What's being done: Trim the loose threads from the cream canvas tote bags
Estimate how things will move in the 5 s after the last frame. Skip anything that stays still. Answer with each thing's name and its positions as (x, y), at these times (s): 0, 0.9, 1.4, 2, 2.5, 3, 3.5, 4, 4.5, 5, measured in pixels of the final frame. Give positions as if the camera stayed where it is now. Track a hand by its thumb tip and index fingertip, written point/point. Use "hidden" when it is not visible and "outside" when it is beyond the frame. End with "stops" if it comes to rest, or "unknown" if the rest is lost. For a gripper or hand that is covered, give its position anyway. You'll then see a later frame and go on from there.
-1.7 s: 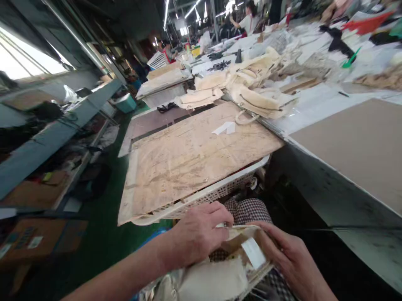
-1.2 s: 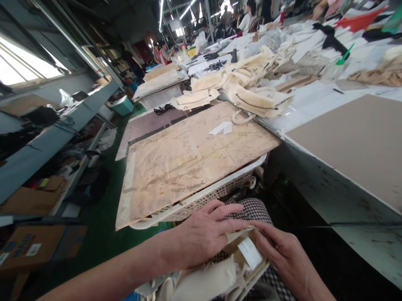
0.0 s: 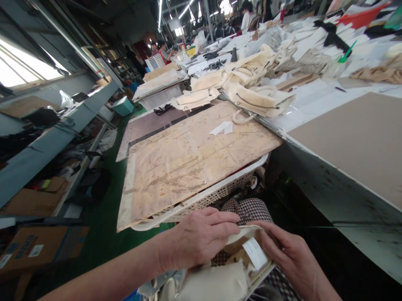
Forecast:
cream canvas tote bag: (227, 268) (226, 270) (225, 273) (230, 260) (230, 257) (235, 251) (232, 254) (233, 259) (235, 255) (234, 256)
left hand: (229, 242)/(239, 241) (215, 248)/(218, 255) (215, 255)/(215, 242) (213, 234)/(216, 238) (224, 245)/(224, 232) (227, 225)/(230, 226) (228, 245)/(224, 224) (231, 235)/(227, 229) (236, 229)/(232, 230) (247, 236)/(242, 226)
right hand: (258, 235)/(247, 225) (258, 233)/(247, 225) (260, 235)/(249, 225) (261, 229)/(251, 227) (259, 225)/(251, 223) (265, 224)/(254, 223) (259, 224)/(248, 225) stops

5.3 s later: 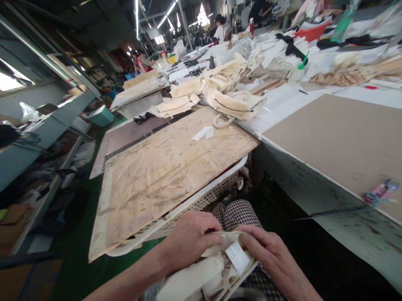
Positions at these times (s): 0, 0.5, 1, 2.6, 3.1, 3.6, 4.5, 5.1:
cream canvas tote bag: (215, 271) (215, 280) (215, 278) (217, 222) (239, 268) outside (198, 254) (203, 249)
left hand: (223, 238)/(221, 244) (234, 242)/(226, 251) (203, 255)/(204, 252) (191, 228)/(199, 223) unknown
right hand: (239, 234)/(231, 245) (237, 241)/(228, 255) (246, 243)/(235, 236) (218, 259)/(229, 270) (275, 279)/(257, 234) outside (224, 234)/(218, 227) (225, 232)/(222, 230)

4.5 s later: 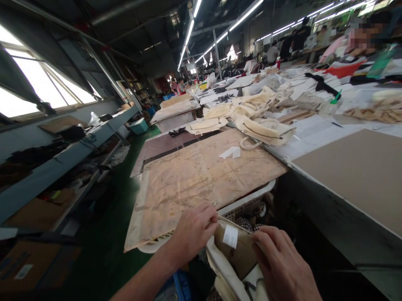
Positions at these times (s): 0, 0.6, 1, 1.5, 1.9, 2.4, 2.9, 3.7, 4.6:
cream canvas tote bag: (235, 261) (241, 258) (243, 261) (249, 266) (248, 264) (245, 261) (243, 264) (242, 258) (236, 266)
left hand: (212, 223)/(215, 228) (215, 234)/(227, 228) (236, 236)/(233, 232) (242, 235)/(243, 241) (242, 229)/(241, 235) (237, 227)/(236, 230) (234, 231)/(234, 225) (227, 224)/(230, 226) (217, 234)/(220, 238)
right hand: (259, 249)/(252, 242) (259, 248)/(255, 246) (261, 251)/(256, 248) (265, 249)/(265, 252) (259, 248)/(255, 235) (251, 241)/(246, 237) (248, 237)/(237, 227) (262, 248)/(243, 232) (235, 233)/(223, 226)

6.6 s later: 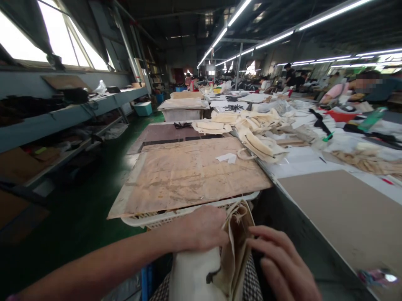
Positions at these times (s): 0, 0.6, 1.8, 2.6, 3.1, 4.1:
cream canvas tote bag: (217, 259) (241, 260) (252, 270) (257, 261) stops
left hand: (224, 235)/(228, 239) (236, 248)/(238, 256) (234, 249)/(232, 259) (237, 243)/(252, 236) (259, 230)/(269, 240) (263, 233)/(263, 238)
right hand: (271, 253)/(262, 238) (261, 254)/(263, 269) (265, 252)/(267, 260) (270, 244)/(266, 247) (273, 246)/(268, 247) (274, 245)/(272, 253)

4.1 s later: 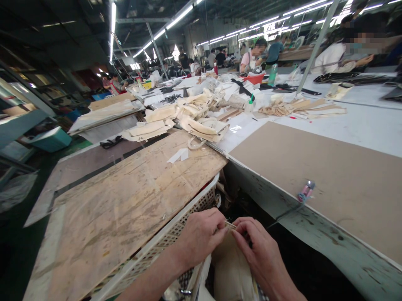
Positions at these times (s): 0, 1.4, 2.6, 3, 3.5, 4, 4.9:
cream canvas tote bag: (226, 268) (226, 269) (227, 268) (226, 270) (219, 279) (196, 286) (193, 285)
left hand: (222, 228)/(224, 234) (227, 226)/(229, 235) (225, 226)/(223, 235) (228, 230)/(220, 214) (205, 290)/(203, 246) (185, 266)/(198, 258) (209, 249)/(198, 254)
right hand: (236, 231)/(237, 240) (234, 232)/(231, 233) (233, 233)/(229, 236) (226, 239)/(229, 237) (216, 236)/(215, 244) (218, 242)/(219, 254) (210, 244)/(200, 246)

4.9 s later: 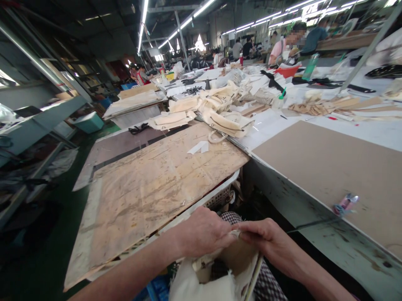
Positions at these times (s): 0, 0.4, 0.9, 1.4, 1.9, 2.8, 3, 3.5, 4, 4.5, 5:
cream canvas tote bag: (217, 269) (220, 277) (220, 287) (210, 289) (206, 288) (242, 265) (250, 261) (230, 287) (232, 293) (241, 286) (238, 282)
left hand: (233, 240)/(221, 243) (213, 251)/(215, 254) (202, 267)/(203, 271) (225, 250)/(217, 248) (219, 234)/(213, 245) (217, 235)/(232, 231) (219, 223)/(231, 225) (198, 261)/(218, 245) (217, 254)/(217, 254) (223, 245)/(223, 256) (223, 245)/(224, 250)
right hand: (236, 236)/(225, 235) (239, 242)/(228, 239) (241, 245)/(231, 242) (228, 244)/(233, 250) (225, 239)/(221, 243) (265, 254)/(250, 225) (270, 247)/(254, 231) (256, 267)/(262, 285) (255, 267)/(254, 283) (256, 249)/(253, 246) (251, 245)/(253, 252)

